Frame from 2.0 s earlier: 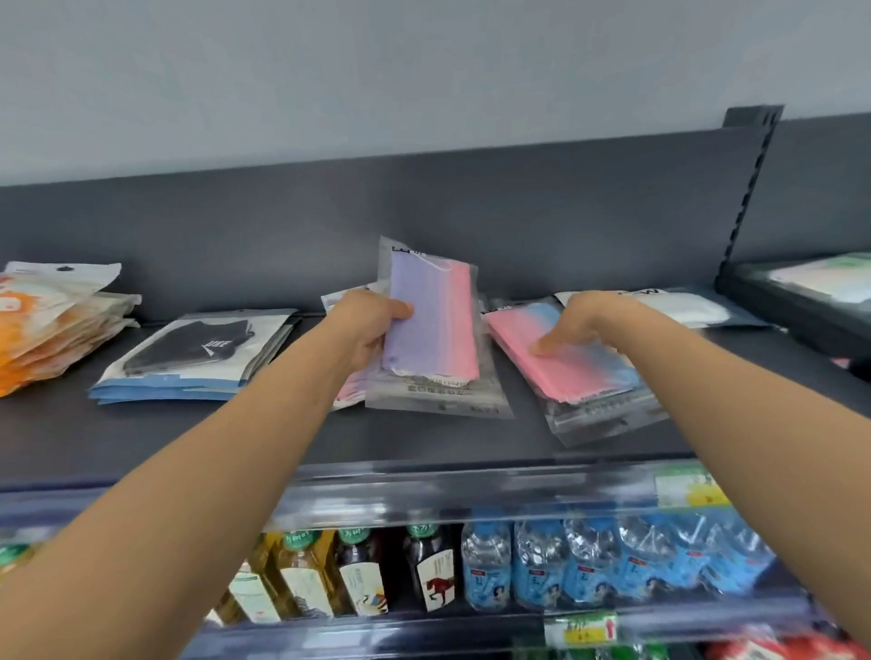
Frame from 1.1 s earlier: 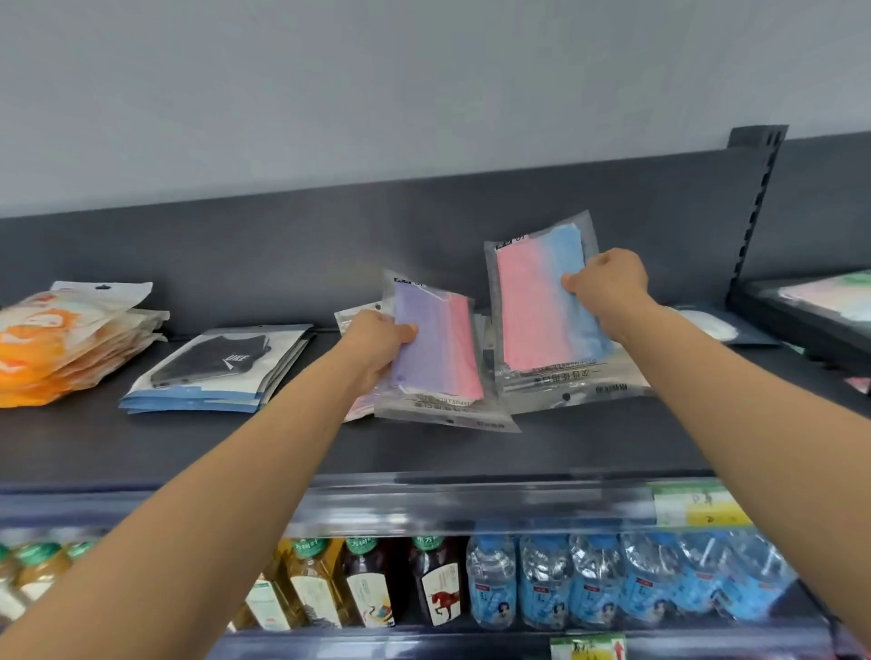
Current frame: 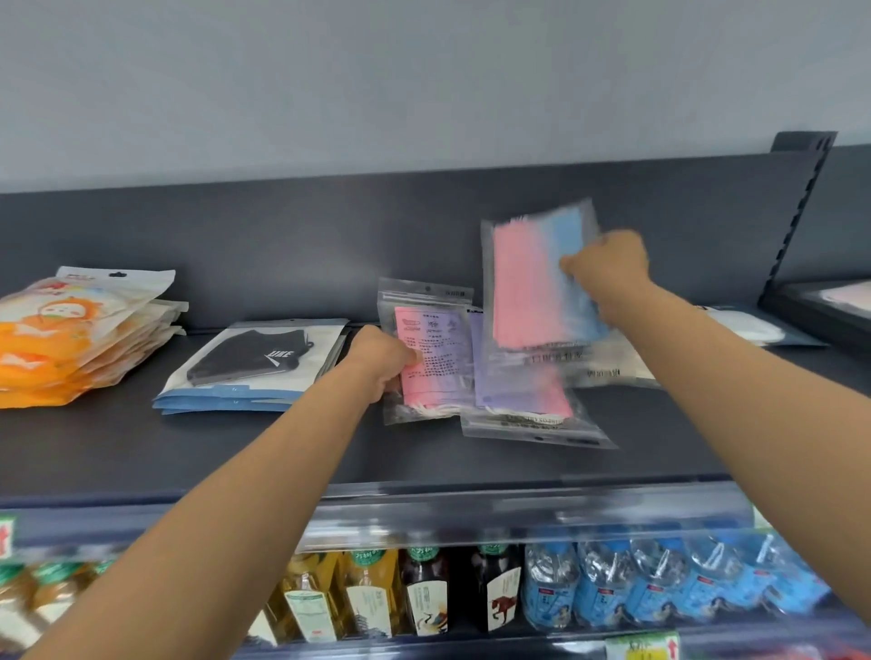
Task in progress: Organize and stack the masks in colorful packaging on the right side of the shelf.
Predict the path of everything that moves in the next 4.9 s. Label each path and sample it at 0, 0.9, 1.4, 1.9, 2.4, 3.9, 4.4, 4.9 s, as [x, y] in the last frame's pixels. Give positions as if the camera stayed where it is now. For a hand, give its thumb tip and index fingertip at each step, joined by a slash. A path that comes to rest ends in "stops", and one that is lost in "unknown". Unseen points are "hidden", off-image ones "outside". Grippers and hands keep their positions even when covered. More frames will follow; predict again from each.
pink and blue mask pack: [544, 286] [525, 369] [562, 366] hidden hidden hidden hidden hidden
pink and purple mask pack with printed text: [433, 355] [383, 320] [509, 358] [580, 334] [636, 352] hidden hidden [645, 379]
green and pink mask pack: hidden hidden hidden hidden outside outside outside [789, 238]
left hand: [421, 358]/[412, 352] [359, 312]/[342, 301] [478, 350]/[471, 355] [565, 330]/[533, 331] [626, 339]/[579, 336] outside outside [767, 235]/[732, 255]
right hand: [568, 259]/[581, 248] [517, 358]/[559, 348] [556, 301]/[559, 333] [579, 331]/[570, 318] [673, 337]/[668, 323] outside outside [771, 246]/[760, 251]

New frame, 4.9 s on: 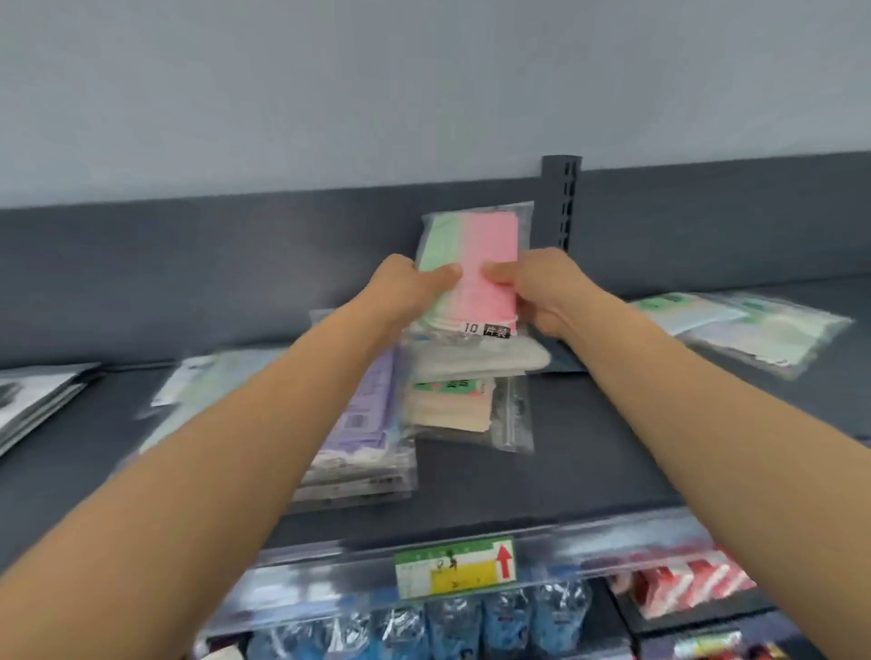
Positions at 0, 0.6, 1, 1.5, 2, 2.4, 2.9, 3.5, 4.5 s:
pink and purple mask pack with printed text: [357, 406] [357, 406] [350, 457] hidden hidden hidden hidden hidden hidden
green and pink mask pack: [470, 272] [321, 375] [324, 376] [326, 344] [307, 346] [86, 335] [44, 407] [61, 407] [104, 398]
pale green and lilac face mask pack: [211, 401] [211, 401] [211, 401] [211, 401] [211, 401] [211, 401] [241, 415] [302, 404] [302, 404]
white mask pack with green label: [184, 381] [184, 381] [184, 381] [184, 381] [184, 381] [184, 381] [184, 381] [218, 374] hidden
left hand: [462, 267]/[446, 287] [325, 380]/[301, 399] [327, 375]/[331, 383] [324, 383]/[313, 319] [320, 376]/[297, 316] [95, 343]/[109, 323] [69, 404]/[64, 411] [76, 410]/[88, 408] [113, 393]/[100, 397]
right hand: [474, 277]/[481, 281] [340, 364]/[377, 369] [338, 375]/[365, 371] [329, 345]/[375, 306] [313, 346]/[346, 302] [200, 291]/[219, 312] [208, 431]/[239, 380] [211, 403]/[230, 389] [152, 395]/[163, 400]

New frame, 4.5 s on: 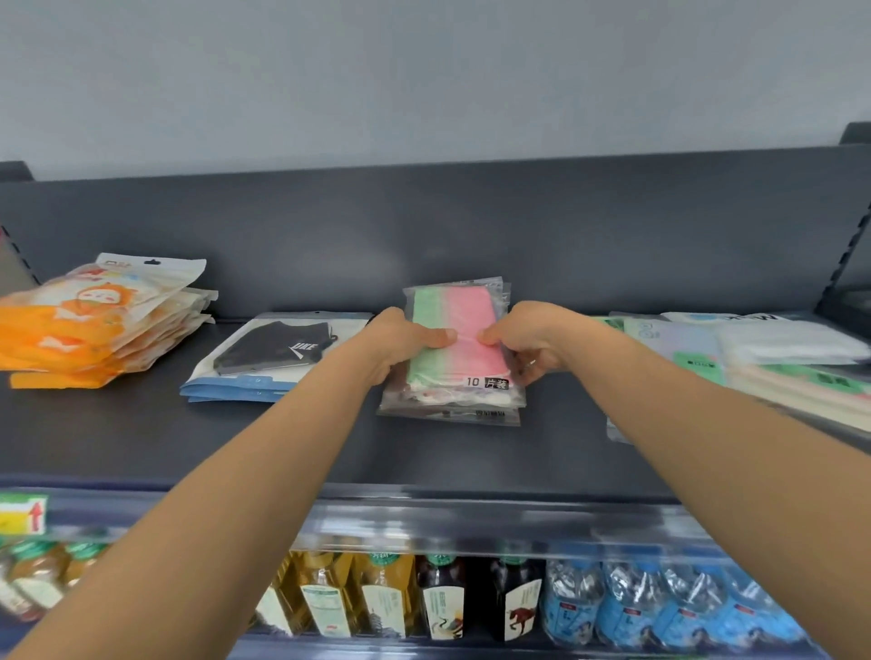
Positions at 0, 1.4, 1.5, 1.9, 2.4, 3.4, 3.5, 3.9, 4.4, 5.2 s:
pale green and lilac face mask pack: [674, 354] [696, 372] [694, 361] [655, 319] [606, 298] hidden hidden hidden hidden hidden
beige face mask pack: [803, 389] [823, 397] [818, 396] [781, 398] [755, 327] [721, 267] [784, 267] outside outside [778, 303]
left hand: [464, 335]/[433, 339] [692, 399]/[662, 383] [682, 378]/[662, 371] [649, 343]/[612, 324] [584, 307]/[561, 295] [692, 274]/[679, 266] [746, 275]/[741, 267] outside outside [752, 309]/[726, 303]
right hand: [484, 341]/[489, 347] [801, 394]/[825, 367] [801, 398]/[828, 373] [805, 382]/[827, 364] [806, 355]/[816, 356] [860, 320]/[848, 296] outside outside outside [861, 297]/[827, 284]

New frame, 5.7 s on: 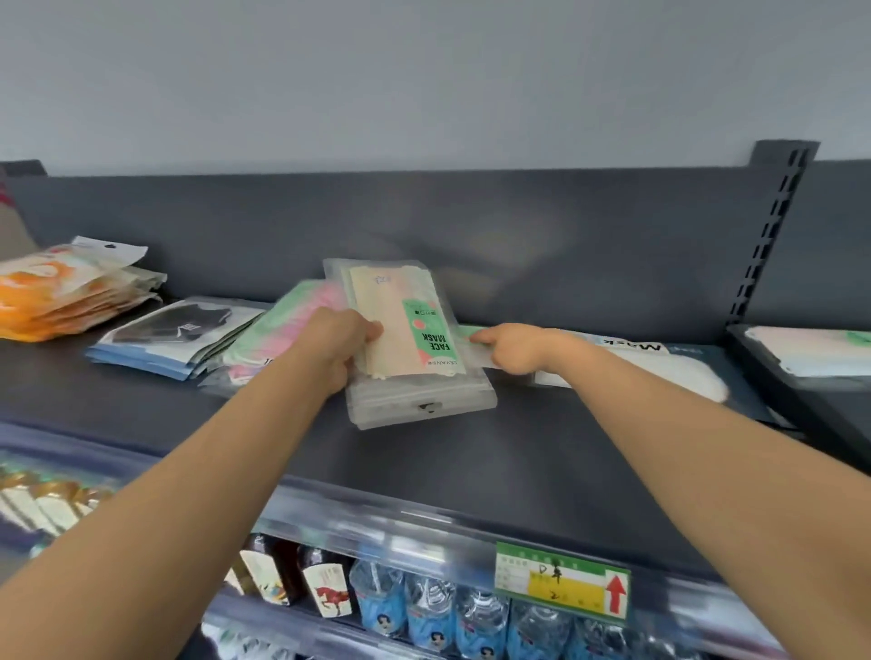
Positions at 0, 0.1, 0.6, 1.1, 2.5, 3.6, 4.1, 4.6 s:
beige face mask pack: [404, 325] [407, 328] [432, 362] [429, 365] [646, 378] [639, 290] [663, 298] [662, 299]
white mask pack with green label: [476, 346] [481, 349] [503, 382] [507, 399] hidden hidden hidden hidden
pastel pink and blue face mask pack: [814, 350] [814, 350] [814, 350] [814, 350] [814, 350] outside outside outside
left hand: [381, 334]/[372, 329] [383, 336]/[375, 330] [408, 365]/[406, 359] [404, 369]/[401, 362] [624, 361]/[604, 366] [629, 319]/[628, 299] [661, 326]/[642, 300] [654, 321]/[639, 296]
right hand: [505, 353]/[474, 334] [507, 351]/[486, 342] [517, 366]/[523, 356] [498, 382]/[509, 388] [689, 379]/[719, 386] [796, 326]/[806, 322] unknown

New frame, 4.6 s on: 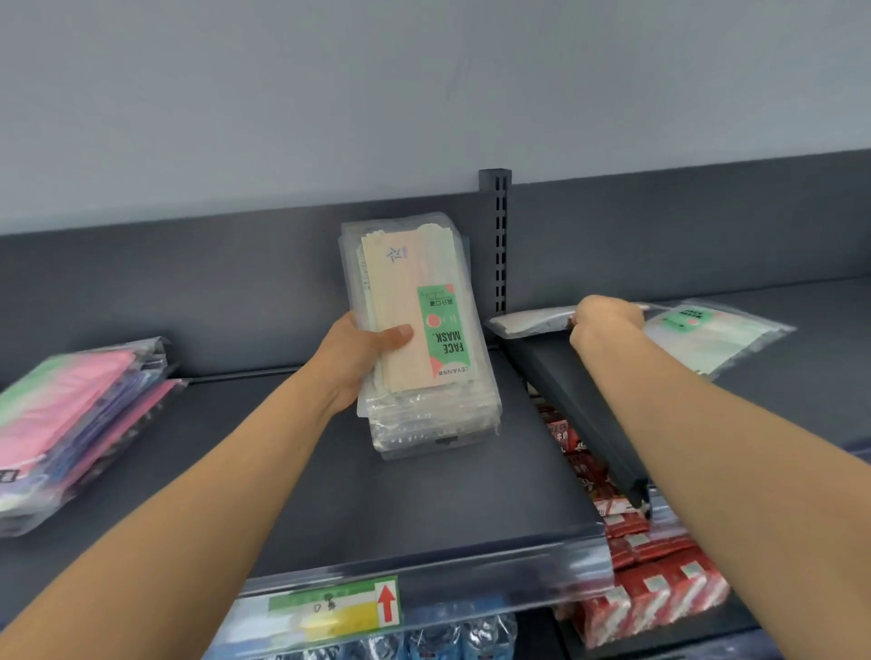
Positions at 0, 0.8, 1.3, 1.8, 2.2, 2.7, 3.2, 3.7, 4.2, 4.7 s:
beige face mask pack: [418, 312] [398, 311] hidden hidden hidden hidden hidden hidden hidden hidden
pastel pink and blue face mask pack: [565, 320] [442, 329] [442, 321] [529, 293] [551, 298] [539, 312] hidden hidden hidden hidden
pastel lilac and yellow face mask pack: [708, 336] [708, 336] [708, 336] [696, 337] [687, 327] [624, 232] [459, 306] [306, 326] [302, 342] [302, 396]
left hand: [412, 333]/[404, 312] [401, 305]/[420, 317] [436, 325]/[437, 311] [515, 296]/[513, 293] [534, 299]/[530, 299] [523, 300]/[522, 307] [382, 289]/[411, 316] [279, 379]/[272, 315] [279, 375]/[241, 347] [268, 376]/[270, 411]
right hand: [580, 329]/[578, 326] [495, 320]/[495, 322] [523, 285]/[532, 314] [643, 343]/[717, 327] [706, 328]/[727, 322] [667, 255]/[693, 223] [437, 343]/[461, 315] [294, 364]/[343, 278] [285, 383]/[320, 310] [296, 371]/[318, 389]

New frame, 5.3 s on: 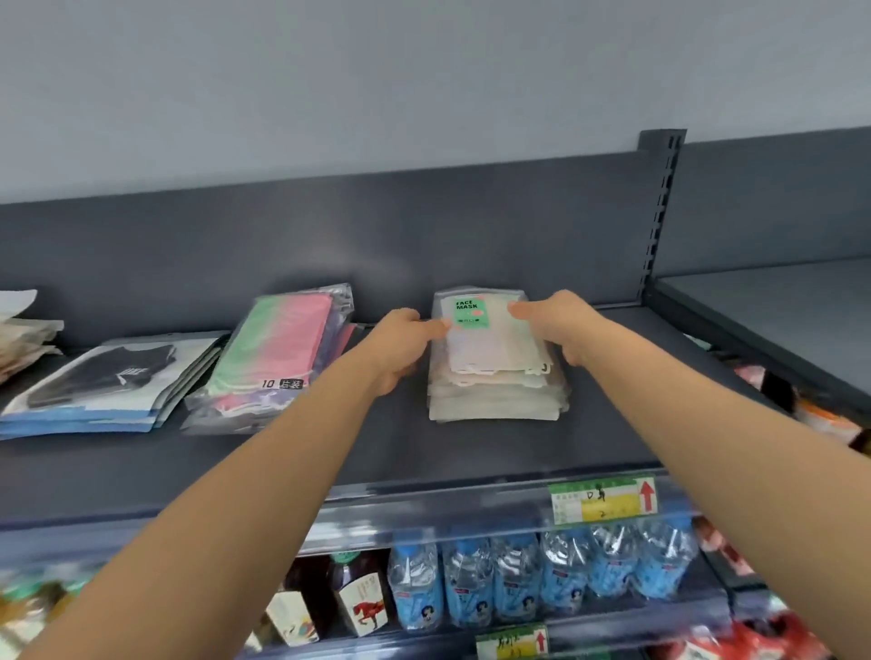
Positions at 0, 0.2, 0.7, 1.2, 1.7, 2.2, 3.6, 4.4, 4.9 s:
green and pink mask pack: [272, 344] [272, 344] [272, 344] [272, 344] [272, 344] [272, 344] [337, 336] [349, 335] [349, 339]
pastel lilac and yellow face mask pack: [491, 333] [485, 335] [496, 330] [505, 329] [505, 331] [539, 326] stops
left hand: [452, 321]/[446, 329] [464, 347]/[467, 351] [478, 345]/[488, 344] [479, 325]/[484, 327] [474, 316]/[473, 328] [515, 339]/[518, 334] [317, 338]/[323, 352] [324, 337]/[337, 347] [329, 357]/[334, 356]
right hand: [513, 302]/[534, 311] [493, 317]/[510, 332] [499, 305]/[513, 325] [512, 302]/[516, 323] [530, 303]/[537, 314] [560, 320]/[573, 330] [327, 337]/[360, 346] [346, 333]/[364, 343] [356, 342]/[361, 345]

